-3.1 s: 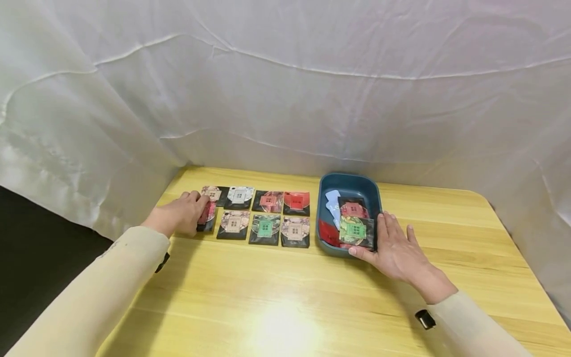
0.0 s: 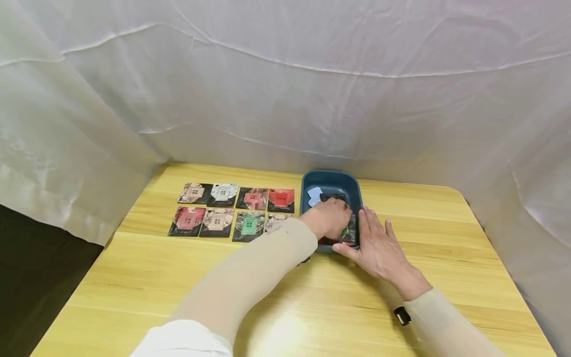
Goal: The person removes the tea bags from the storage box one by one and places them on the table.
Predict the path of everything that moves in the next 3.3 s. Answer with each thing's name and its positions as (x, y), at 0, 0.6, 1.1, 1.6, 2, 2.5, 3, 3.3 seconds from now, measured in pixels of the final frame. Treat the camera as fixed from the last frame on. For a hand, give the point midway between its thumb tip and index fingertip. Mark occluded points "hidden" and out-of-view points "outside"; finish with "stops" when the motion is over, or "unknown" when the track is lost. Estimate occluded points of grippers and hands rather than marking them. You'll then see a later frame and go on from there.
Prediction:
green and black tea bag: (348, 230) (346, 226) (341, 215) (339, 225) (339, 224) (337, 222) (337, 220) (337, 209)
left hand: (348, 222) (344, 218) (339, 210) (340, 218) (338, 217) (334, 214) (334, 213) (335, 205)

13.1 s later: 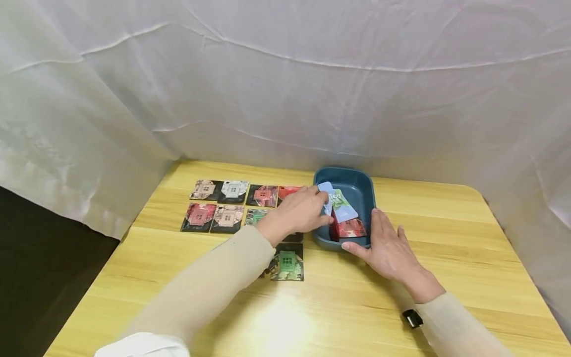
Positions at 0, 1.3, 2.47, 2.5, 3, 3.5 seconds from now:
shiny red tea packet: (334, 229) (359, 218) (346, 221) (346, 221) (345, 222) (346, 209)
left hand: (330, 210) (355, 216) (344, 218) (344, 218) (340, 222) (343, 207)

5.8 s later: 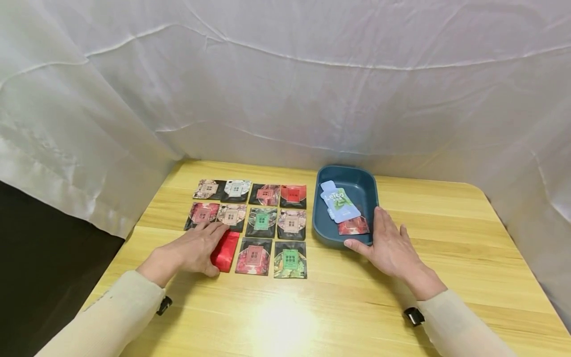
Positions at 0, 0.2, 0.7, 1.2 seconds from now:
left hand: (226, 248) (226, 249) (238, 213) (319, 184)

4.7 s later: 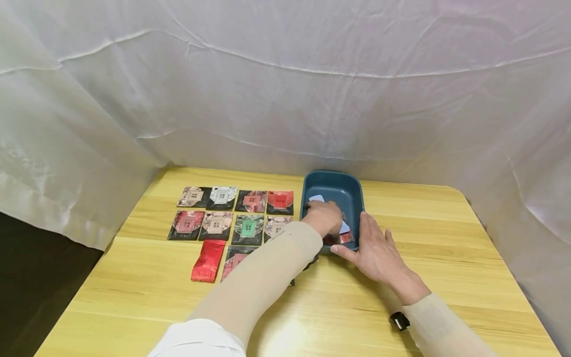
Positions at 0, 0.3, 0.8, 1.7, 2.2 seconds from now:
light blue tea pouch: (336, 218) (336, 217) (337, 218) (338, 199) (327, 199)
left hand: (337, 229) (338, 228) (338, 220) (339, 206) (324, 207)

